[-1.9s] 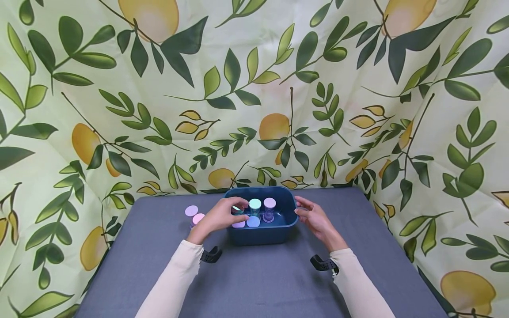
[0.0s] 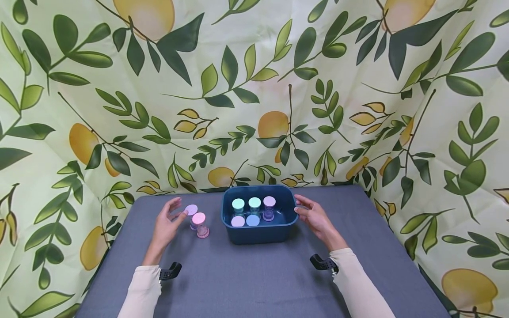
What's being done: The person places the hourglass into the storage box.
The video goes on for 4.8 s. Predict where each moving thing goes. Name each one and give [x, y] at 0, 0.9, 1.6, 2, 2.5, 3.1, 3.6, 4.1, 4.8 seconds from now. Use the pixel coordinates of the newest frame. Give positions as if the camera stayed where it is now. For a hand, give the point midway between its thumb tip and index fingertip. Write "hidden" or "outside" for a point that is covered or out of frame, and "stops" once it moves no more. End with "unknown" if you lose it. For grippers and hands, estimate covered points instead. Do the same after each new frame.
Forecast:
purple hourglass: [192, 217] [192, 217] [192, 217] [189, 218] [186, 218] [176, 212] [173, 203] [187, 198] [214, 199]
left hand: [182, 207] [191, 210] [191, 210] [188, 212] [185, 213] [174, 206] [170, 197] [184, 192] [216, 191]

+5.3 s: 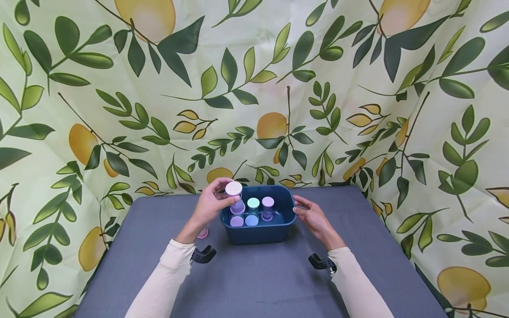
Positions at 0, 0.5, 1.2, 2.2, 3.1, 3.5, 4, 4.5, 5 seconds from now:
purple hourglass: [235, 198] [252, 199] [268, 206] [276, 214] [281, 219] stops
left hand: [237, 191] [254, 193] [272, 201] [282, 214] [286, 221] [285, 223] [283, 221] [276, 213] [267, 206]

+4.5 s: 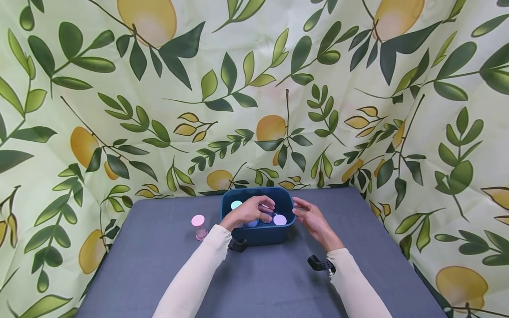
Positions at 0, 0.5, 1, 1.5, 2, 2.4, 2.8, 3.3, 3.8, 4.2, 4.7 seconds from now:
left hand: [276, 214] [267, 207] [251, 204] [233, 204] [212, 200] [198, 203] [194, 210] [192, 215] [196, 221] stops

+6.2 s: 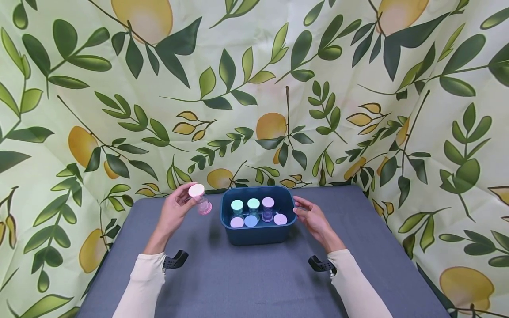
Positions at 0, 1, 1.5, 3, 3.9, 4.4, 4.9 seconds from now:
pink hourglass: [200, 200] [232, 198] [248, 200] [266, 214] [266, 219] stops
left hand: [198, 192] [233, 191] [250, 193] [270, 209] [270, 221] [269, 224] [269, 225]

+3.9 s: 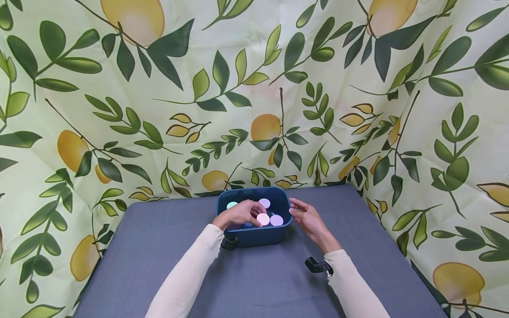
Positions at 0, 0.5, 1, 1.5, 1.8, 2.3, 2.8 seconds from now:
left hand: [266, 223] [266, 225] [265, 227] [264, 224] [260, 219] [252, 216] [243, 218]

